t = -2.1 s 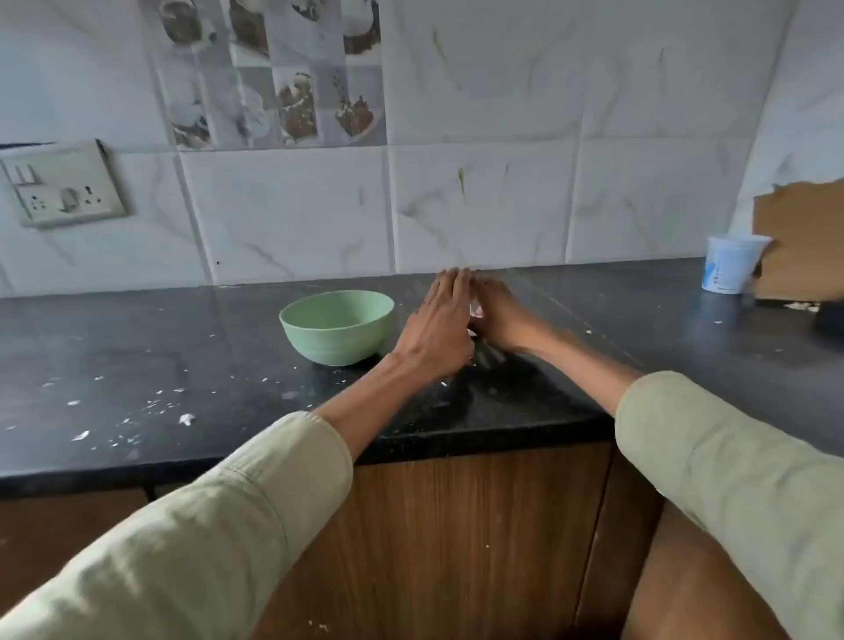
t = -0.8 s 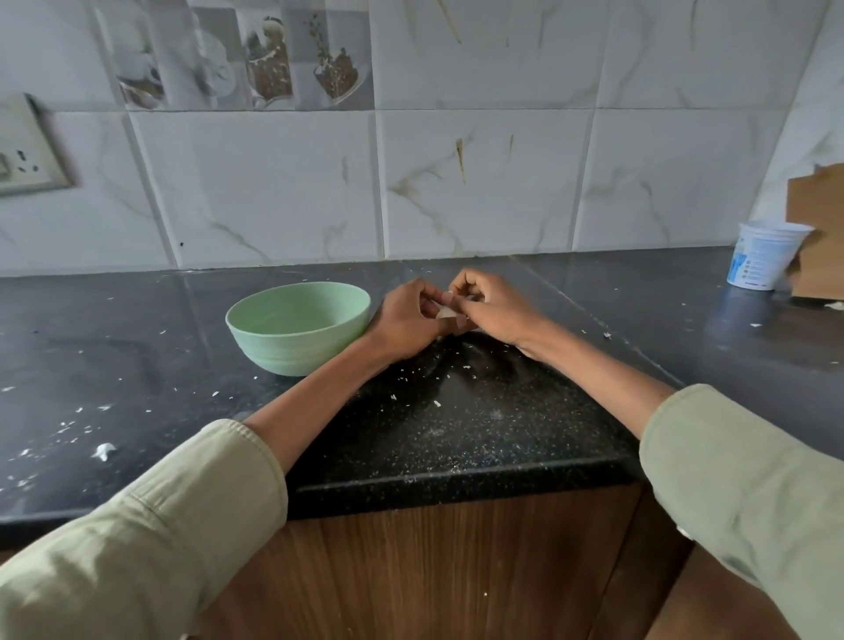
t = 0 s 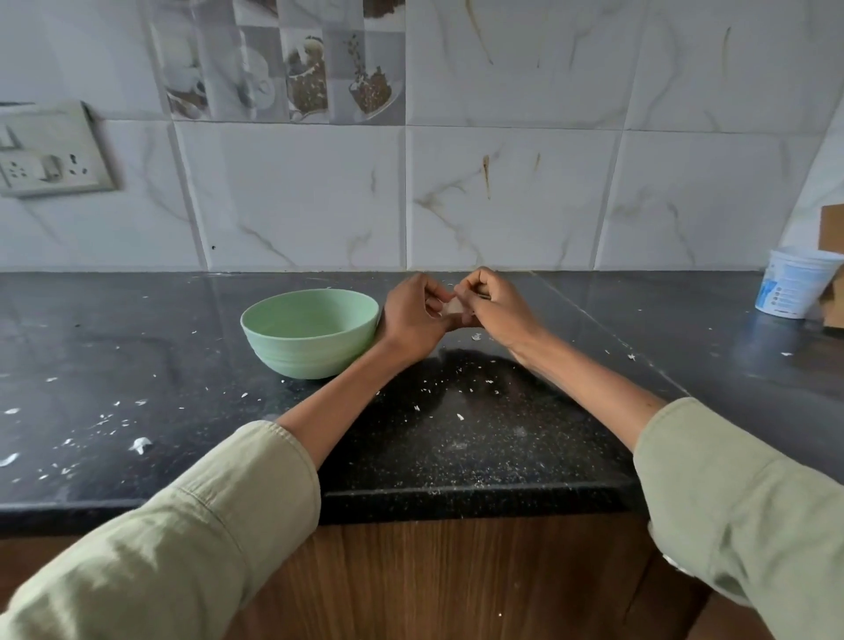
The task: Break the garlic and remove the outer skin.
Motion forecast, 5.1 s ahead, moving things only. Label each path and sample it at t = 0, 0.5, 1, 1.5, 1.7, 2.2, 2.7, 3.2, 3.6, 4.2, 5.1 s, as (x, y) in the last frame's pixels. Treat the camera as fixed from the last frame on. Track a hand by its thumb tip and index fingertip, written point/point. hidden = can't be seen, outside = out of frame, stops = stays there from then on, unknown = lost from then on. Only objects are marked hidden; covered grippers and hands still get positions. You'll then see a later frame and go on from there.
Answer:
white garlic bulb: (454, 306) (454, 302) (456, 312) (465, 310) (466, 310) (451, 297) (450, 293) (450, 290) (455, 294) (445, 284) (450, 283)
left hand: (475, 320)/(443, 302) (471, 311)/(445, 299) (463, 321)/(444, 320) (452, 324)/(444, 318) (463, 328)/(451, 317) (439, 285)/(434, 293) (440, 271)/(434, 287) (431, 281)/(436, 288) (440, 280)/(441, 302) (432, 267)/(440, 287) (429, 290)/(444, 290)
right hand: (454, 289)/(457, 295) (451, 288)/(459, 291) (450, 294)/(456, 301) (461, 287)/(467, 295) (461, 288)/(467, 295) (451, 275)/(451, 304) (457, 266)/(455, 317) (465, 279)/(474, 311) (453, 276)/(474, 314) (453, 266)/(432, 290) (464, 268)/(465, 302)

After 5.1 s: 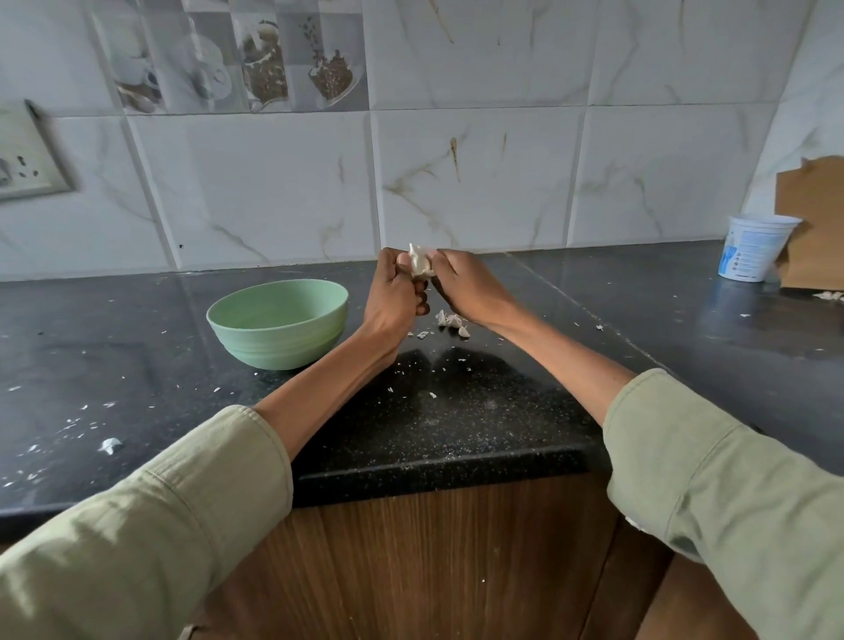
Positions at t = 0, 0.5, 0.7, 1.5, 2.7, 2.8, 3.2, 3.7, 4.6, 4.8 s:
white garlic bulb: (419, 265) (412, 274) (419, 272) (426, 264) (418, 282) (424, 282) (425, 274) (414, 271) stops
left hand: (400, 274)/(414, 273) (390, 283)/(408, 276) (407, 272)/(415, 277) (411, 273)/(417, 270) (404, 262)/(416, 284) (410, 260)/(418, 283) (434, 263)/(426, 272) (407, 262)/(406, 274) stops
right hand: (432, 249)/(435, 284) (428, 279)/(447, 309) (427, 255)/(426, 279) (435, 249)/(419, 267) (437, 267)/(432, 271) (429, 263)/(428, 273) (436, 255)/(439, 268) (413, 262)/(426, 276) (427, 266)/(436, 294) (435, 262)/(438, 288)

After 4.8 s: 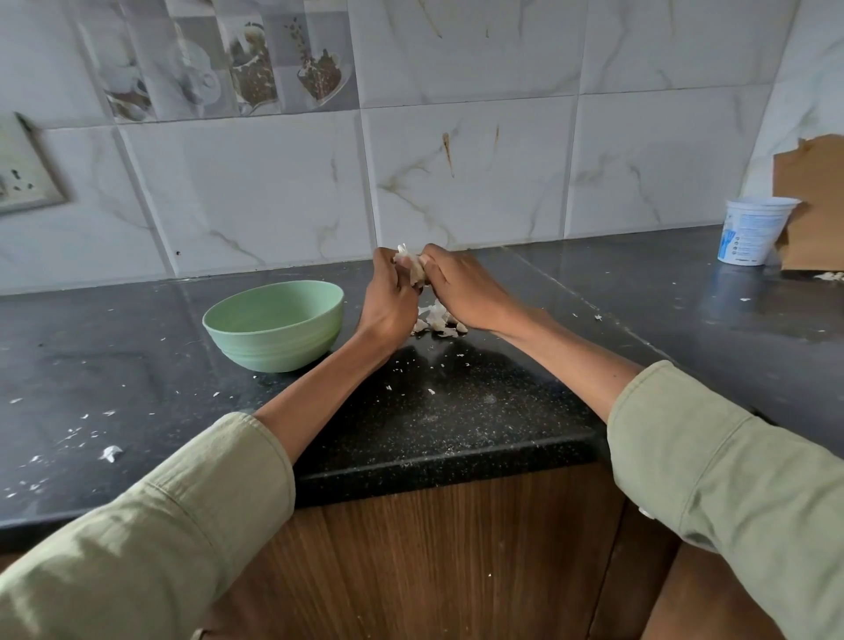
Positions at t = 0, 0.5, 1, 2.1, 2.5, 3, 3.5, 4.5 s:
right hand: (430, 259)/(434, 284) (415, 259)/(404, 261) (421, 258)/(426, 287) (418, 256)/(407, 269) (419, 256)/(416, 283) (433, 263)/(439, 290) (418, 298)/(436, 306) (417, 259)/(406, 263)

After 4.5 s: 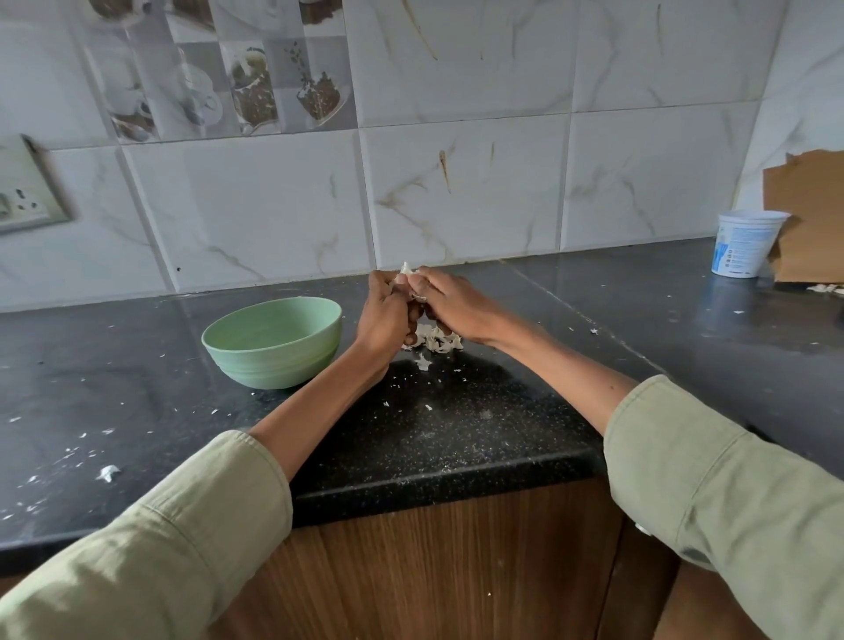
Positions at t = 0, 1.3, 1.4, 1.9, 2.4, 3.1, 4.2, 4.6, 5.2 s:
white garlic bulb: (409, 281) (414, 288) (417, 290) (415, 289) (415, 288) (422, 301) (414, 294) (425, 296) (423, 298)
left hand: (398, 291)/(401, 288) (413, 285)/(409, 286) (418, 285)/(411, 290) (406, 274)/(413, 294) (402, 272)/(412, 301) (405, 295)/(413, 297) (409, 290)/(421, 302) (413, 289)/(427, 301) (433, 297)/(428, 296)
right hand: (414, 276)/(403, 279) (433, 286)/(426, 283) (430, 266)/(430, 278) (418, 271)/(413, 300) (419, 269)/(437, 298) (429, 279)/(441, 301) (411, 276)/(406, 301) (421, 275)/(438, 301) (431, 279)/(451, 303)

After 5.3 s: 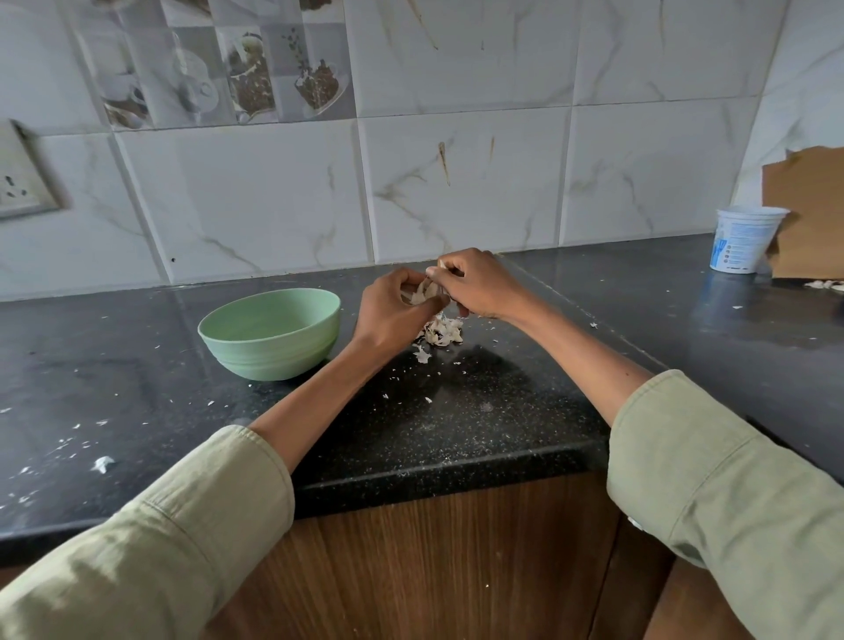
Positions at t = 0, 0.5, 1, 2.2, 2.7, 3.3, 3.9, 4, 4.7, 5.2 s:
white garlic bulb: (423, 292) (417, 295) (421, 287) (412, 283) (408, 277) (418, 270) (415, 277) stops
left hand: (444, 292)/(430, 287) (412, 301)/(418, 293) (429, 284)/(433, 290) (413, 277)/(415, 283) (404, 280)/(408, 277) (413, 261)/(414, 269) (421, 286)/(412, 278) (421, 291)/(415, 276) (419, 284)/(423, 274) (433, 286)/(418, 289)
right hand: (431, 270)/(452, 296) (436, 278)/(457, 295) (433, 275)/(455, 288) (415, 273)/(424, 290) (411, 272)/(420, 290) (423, 266)/(432, 281) (425, 262)/(424, 283) (427, 261)/(427, 283) (435, 283)/(436, 293) (415, 274)/(432, 283)

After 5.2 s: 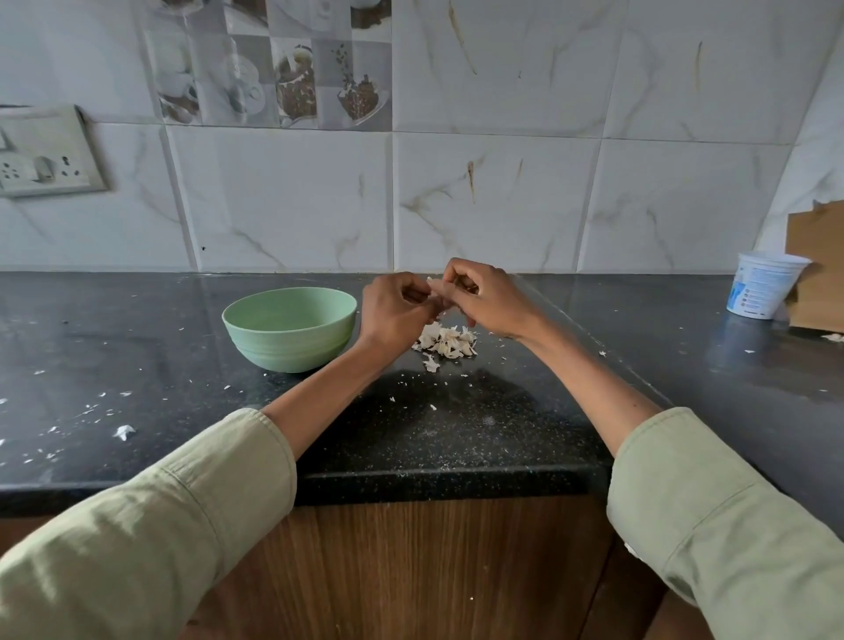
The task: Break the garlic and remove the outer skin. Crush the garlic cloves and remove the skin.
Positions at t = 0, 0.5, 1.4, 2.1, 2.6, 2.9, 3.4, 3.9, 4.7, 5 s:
white garlic bulb: (431, 292) (440, 293) (436, 289) (445, 279) (429, 308) (436, 310) (436, 303) (436, 303) (426, 310) (426, 313)
left hand: (448, 299)/(434, 300) (454, 300)/(433, 300) (432, 280)/(441, 303) (438, 267)/(451, 296) (447, 304)/(448, 316) (453, 315)/(451, 311) (443, 299)/(444, 306) (449, 303)/(435, 272) (426, 317)/(445, 313) (424, 318)/(445, 318)
right hand: (433, 285)/(448, 296) (441, 282)/(448, 293) (447, 282)/(452, 304) (462, 283)/(452, 301) (481, 323)/(505, 324) (471, 296)/(519, 319) (447, 299)/(452, 298) (447, 301)/(446, 302) (477, 314)/(475, 305) (469, 322)/(474, 317)

